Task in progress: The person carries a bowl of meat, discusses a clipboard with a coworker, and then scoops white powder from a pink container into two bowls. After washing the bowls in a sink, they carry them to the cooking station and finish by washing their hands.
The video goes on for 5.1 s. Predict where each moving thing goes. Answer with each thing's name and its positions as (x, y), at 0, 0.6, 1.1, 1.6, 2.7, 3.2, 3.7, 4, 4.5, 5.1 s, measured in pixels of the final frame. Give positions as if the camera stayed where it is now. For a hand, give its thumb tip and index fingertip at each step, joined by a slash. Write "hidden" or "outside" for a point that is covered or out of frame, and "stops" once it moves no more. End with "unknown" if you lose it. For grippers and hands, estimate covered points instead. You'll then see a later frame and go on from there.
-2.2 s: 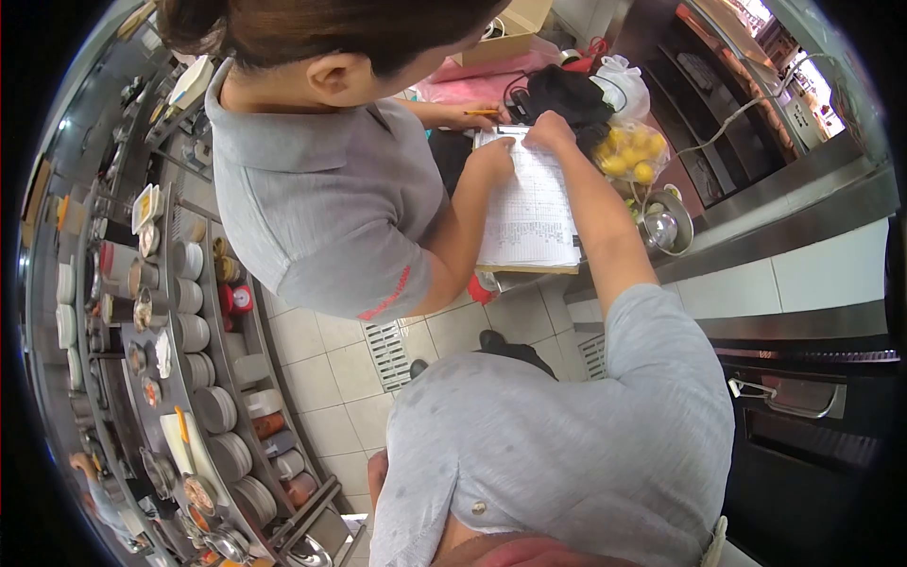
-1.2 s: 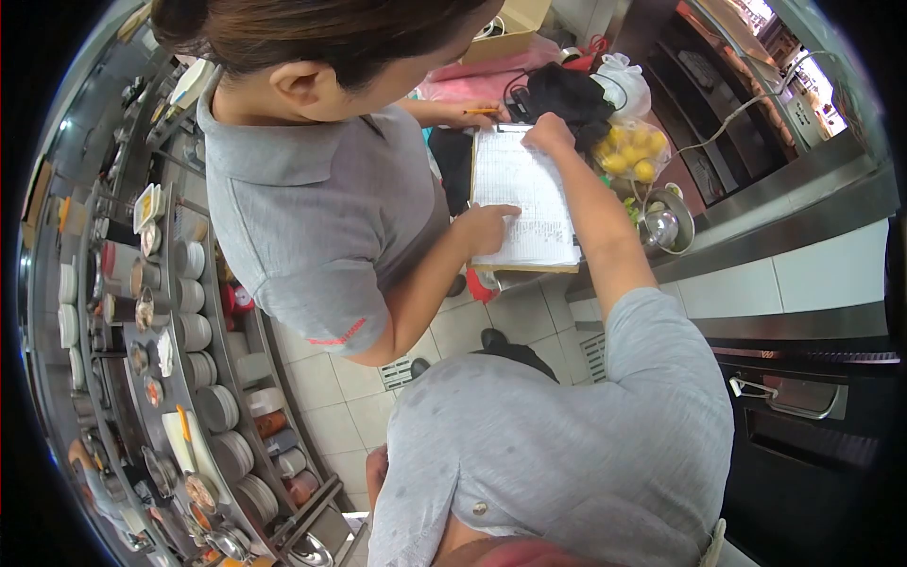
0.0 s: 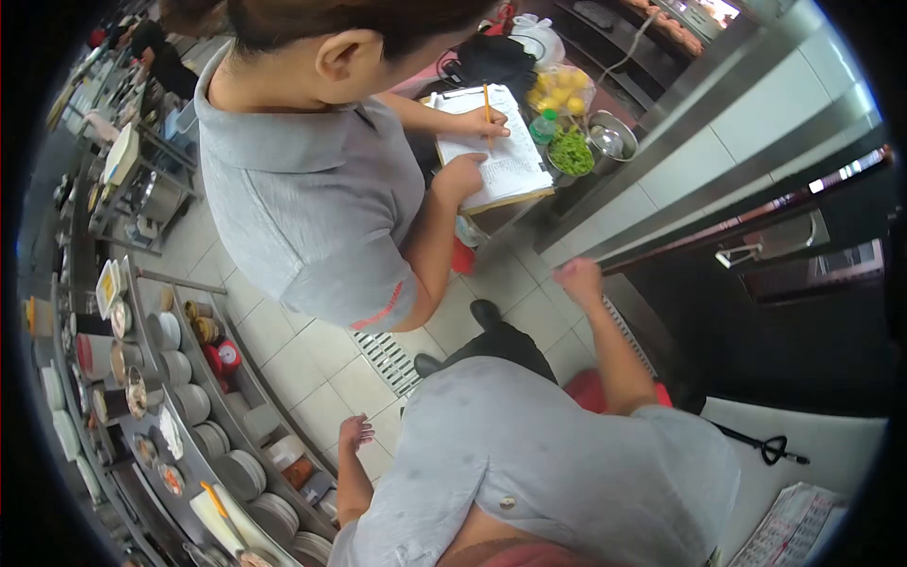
clipboard with papers: (493, 149) (493, 149) (493, 149) (493, 149) (493, 149) (493, 149) (493, 149) (493, 149) (487, 145) (530, 161)
left hand: (363, 413)/(366, 419) (392, 458)/(392, 459) (400, 515)/(399, 512) (369, 533)/(373, 532) (381, 541)/(382, 537) (378, 541)/(379, 537) (368, 530)/(371, 527) (367, 509)/(368, 506) (369, 445)/(363, 433) (508, 86)/(500, 71)
right hand: (554, 274)/(567, 276) (536, 371)/(544, 367) (551, 437)/(559, 430) (461, 477)/(467, 467) (476, 478)/(481, 469) (481, 478)/(485, 470) (501, 376)/(500, 383) (551, 223)/(537, 232) (528, 186)/(520, 195) (585, 228)/(577, 234)

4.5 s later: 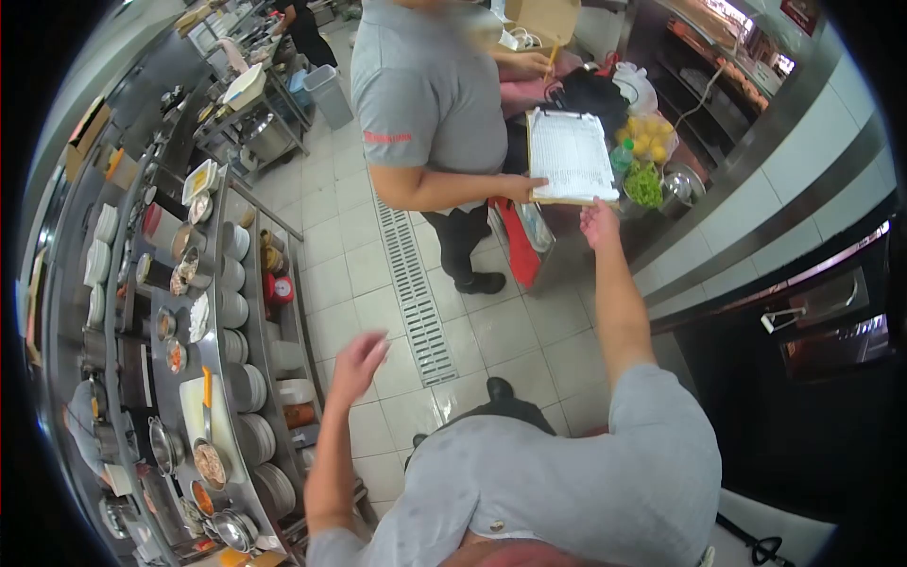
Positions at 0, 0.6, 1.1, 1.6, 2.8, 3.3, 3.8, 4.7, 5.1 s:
clipboard with papers: (571, 157) (601, 157) (602, 199) hidden hidden hidden hidden hidden hidden
steel bowl of minced meat: (211, 464) (211, 464) (211, 464) (211, 464) (211, 464) (211, 464) (211, 464) (261, 369) (320, 237)
left hand: (384, 348)/(384, 340) (581, 86)/(578, 76) (619, 179)/(613, 172) unknown
right hand: (597, 195)/(589, 202) (631, 216)/(623, 220) (652, 272)/(650, 252) unknown

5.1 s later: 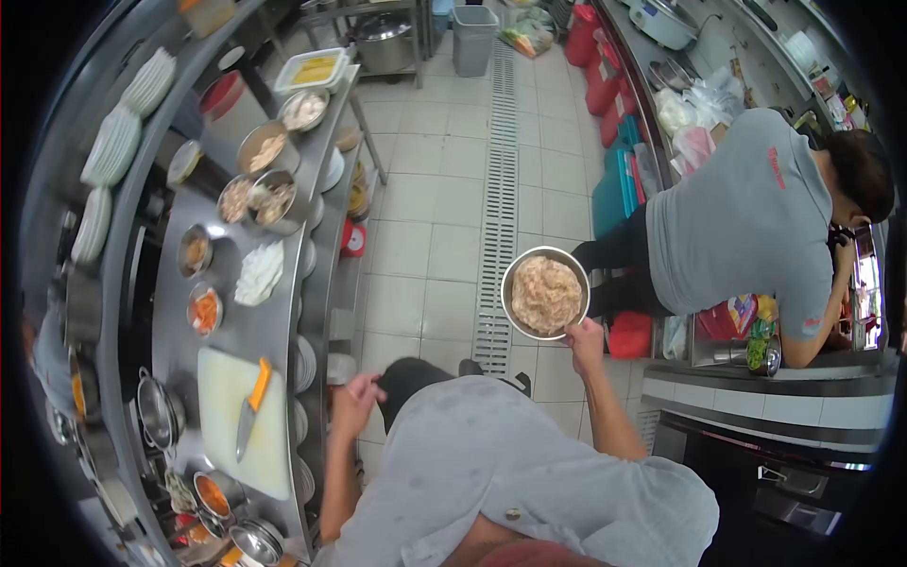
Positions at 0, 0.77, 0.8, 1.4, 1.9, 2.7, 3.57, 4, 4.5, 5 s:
steel bowl of minced meat: (546, 293) (600, 117) (602, 112) (607, 30) outside outside (257, 134) (258, 143) stops
left hand: (374, 396)/(378, 389) outside outside outside outside (550, 45)/(544, 52) (538, 131)/(534, 142) (541, 211)/(536, 227) (571, 270)/(565, 287) (593, 437)/(577, 441)
right hand: (566, 328)/(562, 320) (606, 140)/(606, 138) (607, 133)/(607, 131) (613, 41)/(613, 42) outside outside (278, 117)/(274, 126) (315, 129)/(325, 127) (386, 244)/(399, 246) (500, 500)/(534, 483)

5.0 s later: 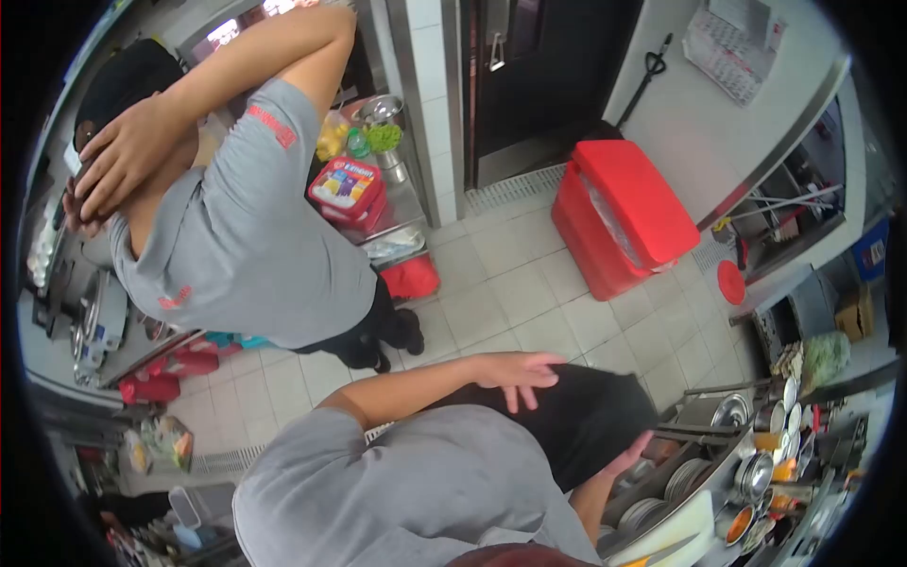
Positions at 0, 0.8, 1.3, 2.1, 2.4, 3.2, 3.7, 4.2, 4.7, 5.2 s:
left hand: (557, 381)/(561, 374) (630, 288)/(609, 296) (660, 219)/(660, 235) (581, 204)/(581, 208) (588, 189)/(602, 208) (698, 259)/(693, 262) (751, 281)/(747, 283) (794, 343)/(791, 343) (796, 380)/(792, 374) (793, 380)/(789, 378)
right hand: (642, 427)/(615, 401) (609, 311)/(598, 321) (604, 220)/(588, 224) (573, 153)/(559, 159) (596, 217)/(597, 210) (687, 372)/(683, 382) (709, 361)/(699, 371) (705, 391)/(699, 396) (730, 407)/(723, 409) (741, 389)/(733, 391)

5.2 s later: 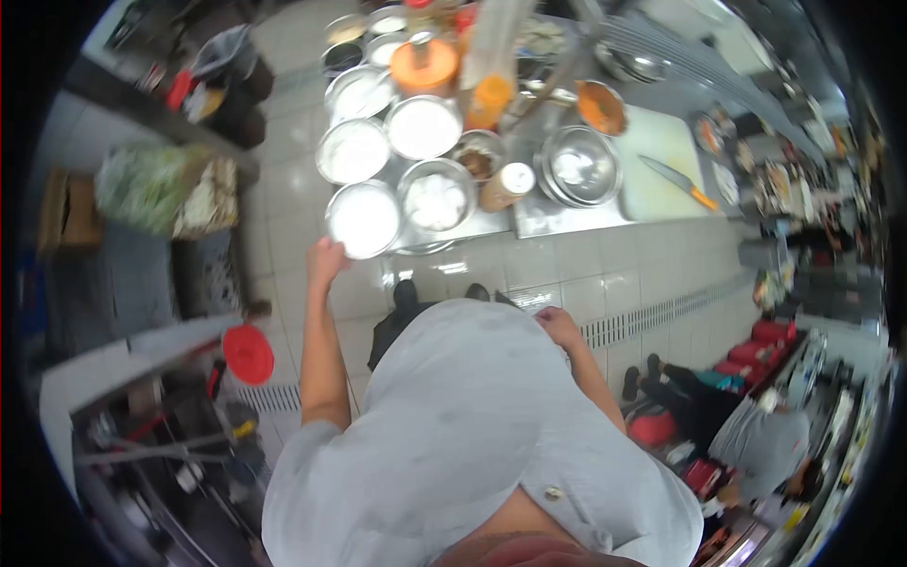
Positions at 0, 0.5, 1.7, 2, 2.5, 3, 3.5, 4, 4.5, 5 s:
empty steel mixing bowl: (578, 164) (578, 164) (583, 164) (589, 166) (606, 156) (603, 162) (634, 154) (647, 181) (657, 245) (683, 323)
steel bowl of white powder: (363, 218) (363, 218) (363, 218) (363, 218) (363, 218) (365, 219) (365, 223) (351, 199) (449, 197) (573, 260)
left hand: (338, 245)/(340, 250) (339, 246)/(342, 249) (356, 209)/(357, 216) (343, 224)/(346, 230) (339, 246)/(336, 261) (343, 239)/(342, 243) (339, 243)/(341, 247) (322, 217)/(330, 219) (398, 200)/(388, 215) (536, 239)/(525, 238)
right hand: (535, 321)/(539, 320) (534, 321)/(539, 320) (618, 198)/(622, 205) (625, 185)/(623, 197) (632, 188)/(627, 186) (633, 191)/(637, 196) (642, 193)/(641, 198) (647, 222)/(645, 220) (649, 283)/(650, 277) (661, 352)/(659, 350)

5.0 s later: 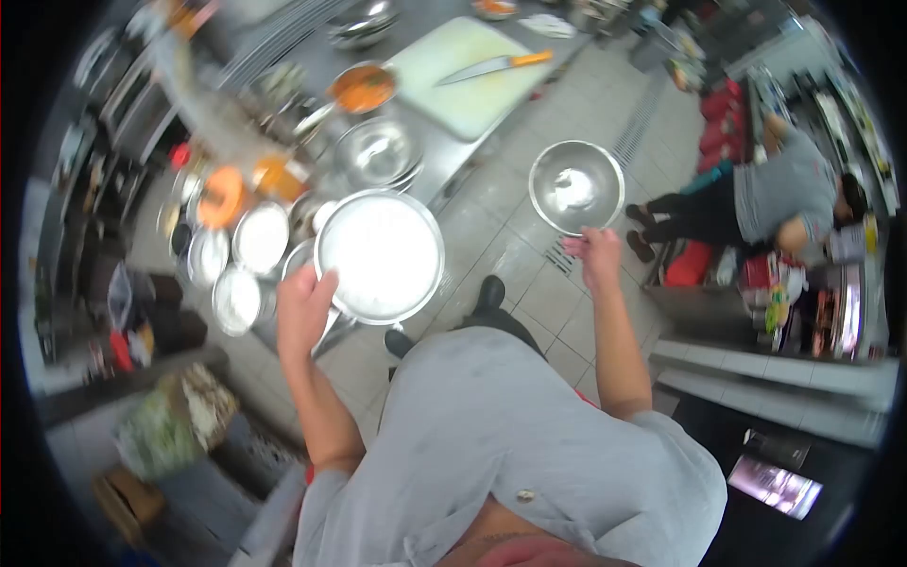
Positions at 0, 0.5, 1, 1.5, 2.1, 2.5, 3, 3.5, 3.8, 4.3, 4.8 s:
empty steel mixing bowl: (577, 187) (625, 162) (515, 100) (464, 89) (481, 98) (493, 117) (500, 122) (377, 143) stops
empty steel mixing bowl: (377, 153) (377, 153) (377, 153) (377, 153) (377, 153) (378, 151) (343, 94) (294, 143) (376, 190) (509, 116) (590, 151)
steel bowl of white powder: (378, 257) (507, 158) (370, 259) (271, 350) (279, 327) (279, 327) (279, 327) (279, 327) (279, 327) (279, 327) (253, 367)
left hand: (335, 273)/(335, 276) (468, 165)/(467, 174) (339, 310)/(345, 310) (284, 381)/(287, 378) (276, 358)/(279, 368) (346, 165)/(333, 181) (349, 103)/(345, 101) (246, 178)/(231, 197) (327, 225)/(318, 234) (288, 369)/(295, 378) (262, 388)/(263, 383)
right hand: (586, 228)/(585, 226) (643, 190)/(636, 190) (549, 118)/(544, 121) (486, 104)/(487, 110) (508, 117)/(505, 119) (526, 136)/(521, 137) (536, 139)/(529, 139) (422, 136)/(432, 152) (423, 171)/(420, 179) (547, 123)/(548, 118) (620, 165)/(620, 166)

